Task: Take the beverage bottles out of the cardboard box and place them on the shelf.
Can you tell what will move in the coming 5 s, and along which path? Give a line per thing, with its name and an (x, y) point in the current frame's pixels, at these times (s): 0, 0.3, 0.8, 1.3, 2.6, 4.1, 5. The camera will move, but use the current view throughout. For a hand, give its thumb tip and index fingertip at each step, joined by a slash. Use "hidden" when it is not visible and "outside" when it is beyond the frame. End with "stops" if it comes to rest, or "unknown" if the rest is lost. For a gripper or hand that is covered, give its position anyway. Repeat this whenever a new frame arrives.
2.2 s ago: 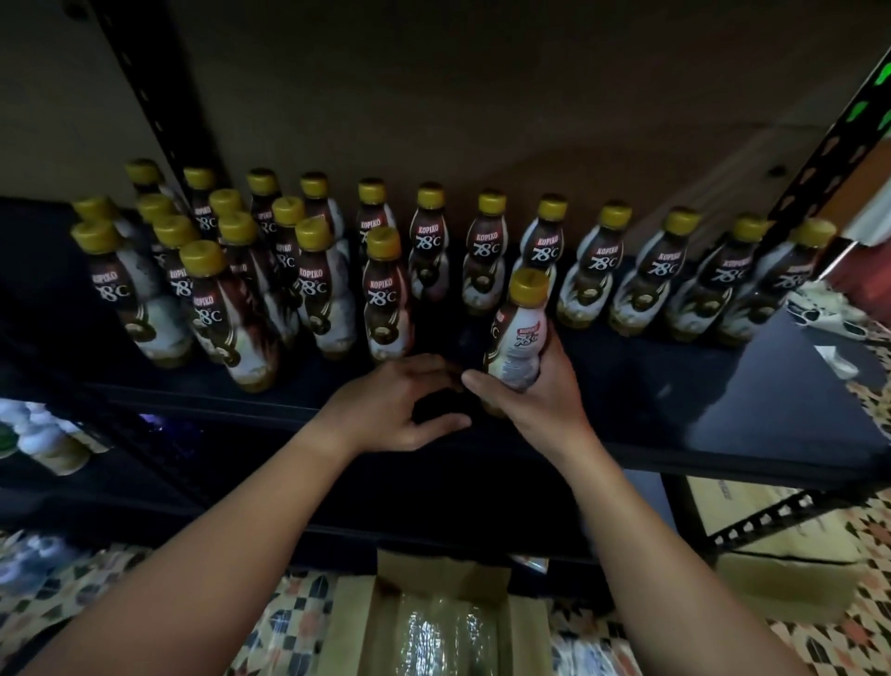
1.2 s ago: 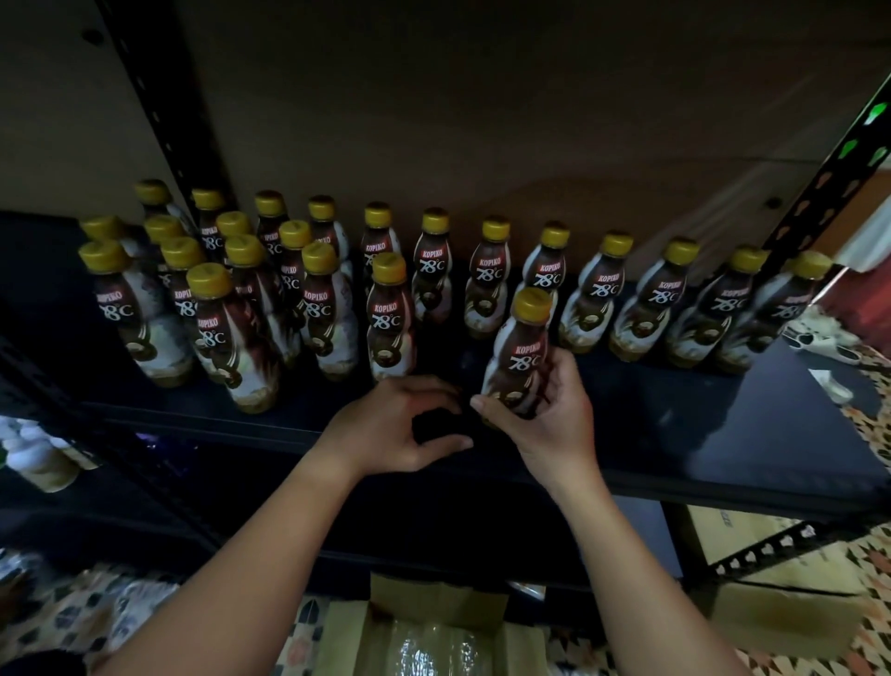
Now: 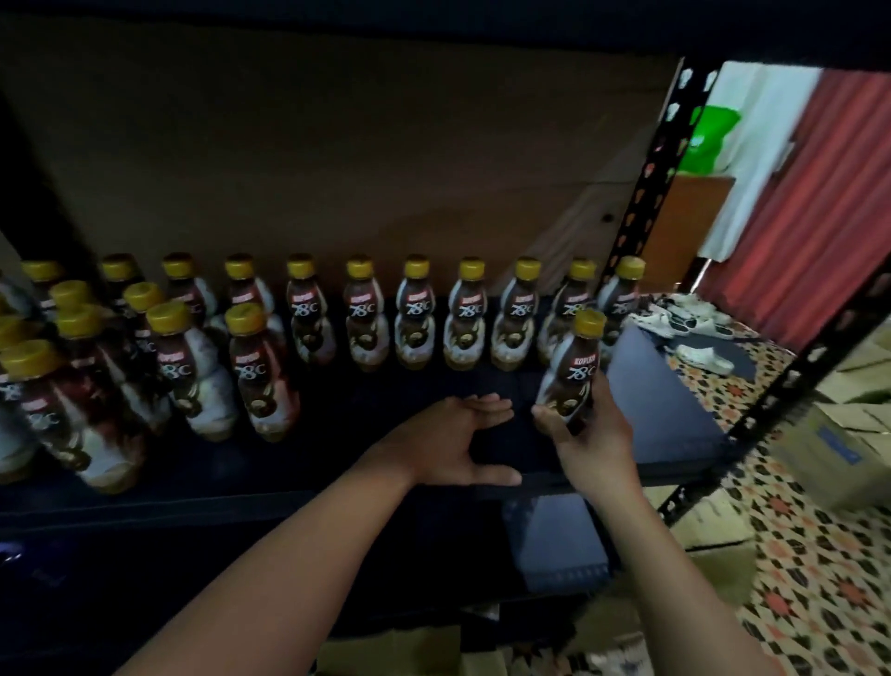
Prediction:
yellow-capped Kopiko coffee bottle: (569, 372) (587, 351) stops
yellow-capped Kopiko coffee bottle: (260, 374) (260, 374) (260, 374) (260, 374) (260, 374) (497, 374) (528, 352)
yellow-capped Kopiko coffee bottle: (72, 418) (72, 418) (72, 418) (72, 418) (72, 418) (390, 370) (471, 347)
left hand: (516, 478)/(511, 405) (533, 475)/(534, 397) (536, 476)/(533, 399) (538, 476)/(532, 399) (469, 479)/(473, 436) (417, 410)/(381, 364) (493, 389)/(461, 340)
right hand: (536, 408)/(563, 370) (557, 387)/(581, 351) (559, 388)/(598, 346) (561, 385)/(593, 346) (557, 386)/(626, 351) (469, 423)/(507, 367) (508, 389)/(549, 342)

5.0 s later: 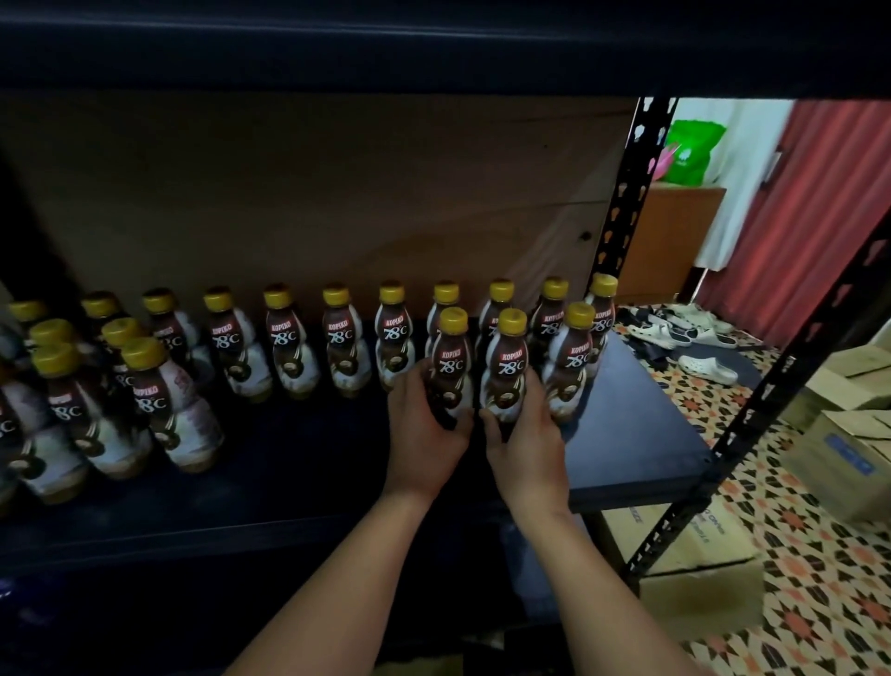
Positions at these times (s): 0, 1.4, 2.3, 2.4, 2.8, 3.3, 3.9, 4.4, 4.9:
yellow-capped Kopiko coffee bottle: (31, 435) (31, 435) (31, 435) (31, 435) (31, 435) (31, 435) (6, 431) (13, 428) (19, 431)
left hand: (471, 410)/(438, 363) (467, 407)/(437, 368) (467, 406)/(435, 367) (468, 406)/(436, 366) (468, 406)/(436, 367) (335, 468)/(323, 448) (73, 465)/outside (48, 465)/outside (53, 473)/outside
right hand: (486, 411)/(524, 362) (489, 409)/(527, 363) (536, 413)/(583, 371) (537, 413)/(575, 372) (541, 409)/(573, 370) (457, 448)/(491, 412) (146, 467)/(213, 400) (162, 460)/(213, 400) (163, 461)/(216, 398)

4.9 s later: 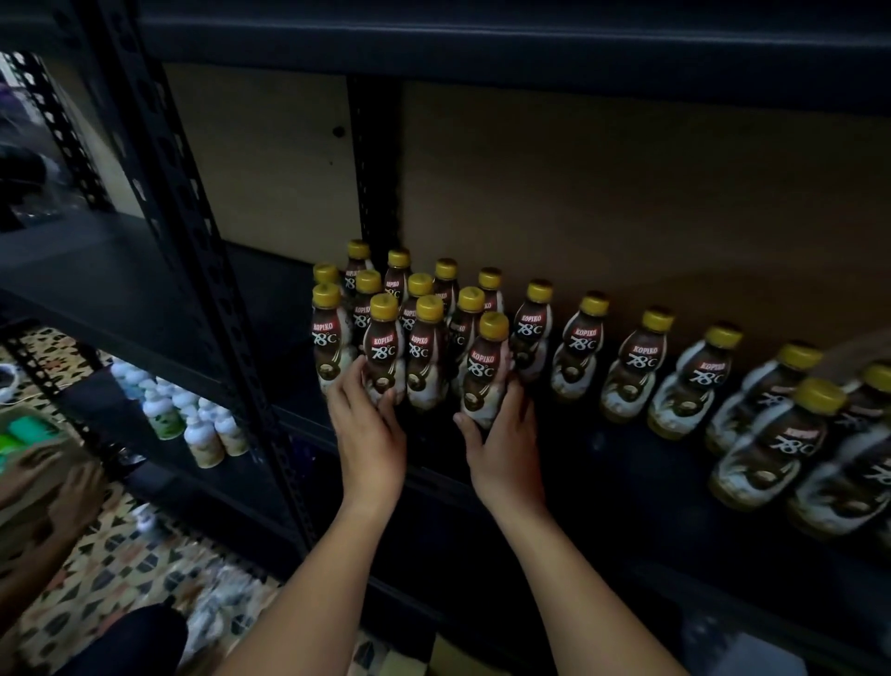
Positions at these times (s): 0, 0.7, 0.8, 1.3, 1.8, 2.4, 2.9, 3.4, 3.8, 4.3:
yellow-capped Kopiko coffee bottle: (484, 372) (604, 409) (636, 417) (693, 428) (705, 427) (712, 421) stops
yellow-capped Kopiko coffee bottle: (383, 353) (518, 393) (554, 396) (643, 403) (644, 400) (647, 398) (650, 399) stops
left hand: (389, 393)/(363, 359) (513, 440)/(507, 397) (544, 439)/(550, 403) (624, 450)/(624, 403) (628, 448)/(617, 394) (628, 452)/(614, 388) (630, 456)/(615, 387) (619, 456)/(614, 387) (623, 457)/(616, 387) (629, 454)/(617, 387)
right hand: (458, 415)/(506, 377) (570, 452)/(624, 413) (601, 457)/(662, 417) (654, 470)/(728, 423) (661, 476)/(735, 417) (664, 488)/(678, 421) (666, 483)/(689, 415) (680, 463)/(700, 391) (691, 474)/(705, 394) (681, 470)/(702, 392)

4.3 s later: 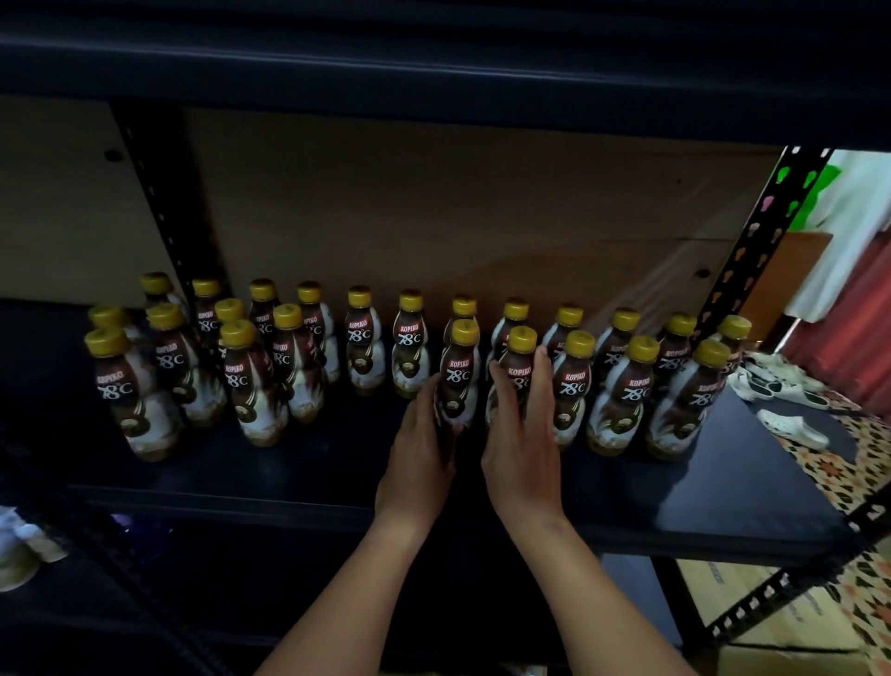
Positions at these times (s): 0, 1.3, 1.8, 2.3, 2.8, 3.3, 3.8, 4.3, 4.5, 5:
yellow-capped Kopiko coffee bottle: (458, 378) (430, 396) stops
yellow-capped Kopiko coffee bottle: (252, 383) (256, 385) (356, 373) (347, 369) (344, 368) (344, 369) (343, 370) (311, 381) stops
yellow-capped Kopiko coffee bottle: (298, 364) (306, 371) (401, 385) (397, 379) (389, 377) (386, 376) (382, 376) (306, 347) stops
yellow-capped Kopiko coffee bottle: (134, 396) (134, 396) (134, 396) (134, 396) (134, 396) (134, 396) (134, 396) (134, 396) (129, 384) (180, 390)
yellow-capped Kopiko coffee bottle: (230, 328) (230, 328) (230, 328) (230, 328) (230, 328) (230, 328) (230, 328) (230, 328) (230, 328) (229, 361)
left hand: (462, 429)/(440, 372) (290, 412)/(245, 368) (380, 414)/(348, 370) (367, 417)/(338, 371) (365, 419)/(334, 368) (368, 420)/(333, 370) (367, 419)/(333, 370) (245, 383)/(221, 351) (128, 340)/(79, 301) (186, 361)/(172, 321)
right hand: (504, 431)/(501, 361) (294, 354)/(294, 309) (403, 360)/(395, 315) (395, 356)/(392, 306) (386, 354)/(385, 301) (386, 355)/(388, 300) (386, 354)/(386, 300) (288, 312)/(286, 255) (225, 324)/(224, 277) (244, 326)/(228, 312)

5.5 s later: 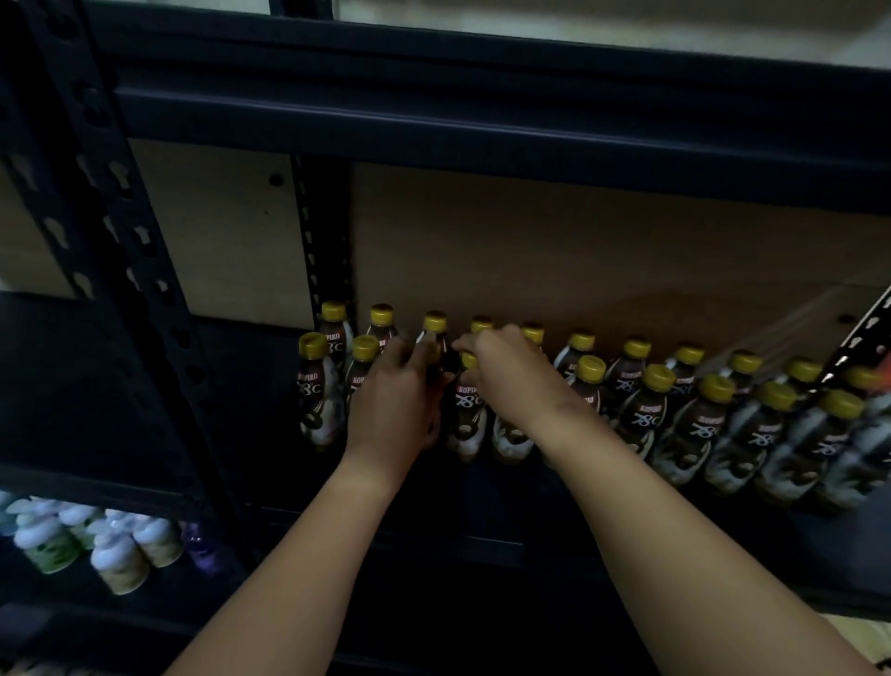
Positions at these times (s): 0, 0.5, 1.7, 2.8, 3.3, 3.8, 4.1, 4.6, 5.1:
yellow-capped Kopiko coffee bottle: (512, 429) (512, 429) (512, 429) (512, 429) (512, 429) (512, 429) (512, 429) (512, 429) (524, 414)
yellow-capped Kopiko coffee bottle: (430, 401) (430, 401) (398, 404) (398, 404) (398, 404) (398, 404) (398, 404) (429, 398) (419, 394)
yellow-capped Kopiko coffee bottle: (468, 407) (470, 407) (465, 403) (447, 386) (447, 386) (447, 386) (447, 386) (477, 406) (493, 407)
left hand: (442, 383)/(429, 340) (443, 389)/(428, 339) (394, 336)/(384, 297) (323, 375)/(333, 327) (323, 395)/(326, 308) (356, 396)/(340, 312) (393, 395)/(382, 316) (426, 382)/(430, 348) (481, 387)/(487, 333)
right hand: (476, 368)/(456, 351) (480, 368)/(460, 354) (455, 366)/(453, 336) (364, 369)/(367, 327) (366, 369)/(369, 312) (384, 385)/(397, 304) (436, 384)/(441, 312) (476, 378)/(467, 333) (525, 387)/(508, 342)

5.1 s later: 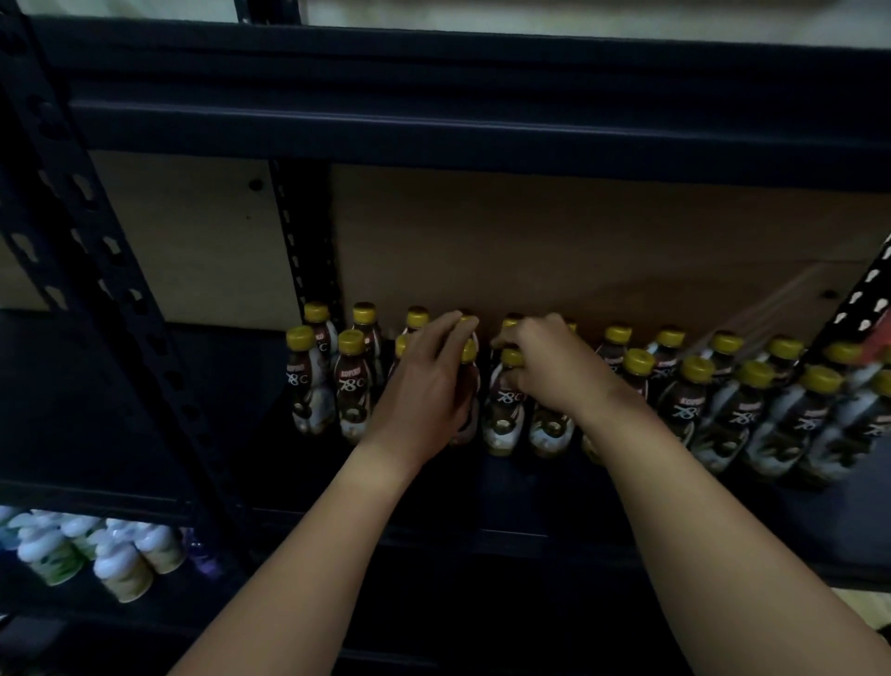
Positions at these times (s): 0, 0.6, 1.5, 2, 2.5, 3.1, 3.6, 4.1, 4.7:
yellow-capped Kopiko coffee bottle: (628, 390) (628, 390) (628, 390) (634, 408) (635, 405) (632, 405) (637, 412) hidden hidden
yellow-capped Kopiko coffee bottle: (505, 404) (522, 399) (526, 382) (527, 375) (527, 375) (527, 375) (527, 375) hidden hidden
yellow-capped Kopiko coffee bottle: (553, 421) (553, 421) (591, 401) (593, 400) (592, 399) (584, 399) (585, 406) hidden hidden
left hand: (463, 379)/(466, 326) (475, 381)/(475, 329) (552, 373)/(554, 323) (584, 382)/(588, 340) (589, 382)/(592, 335) (589, 380)/(595, 332) (598, 465)/(602, 431) outside outside
right hand: (507, 377)/(490, 334) (515, 373)/(501, 319) (569, 369)/(564, 323) (626, 383)/(613, 343) (629, 377)/(615, 336) (632, 376)/(616, 336) (658, 454)/(656, 445) outside outside

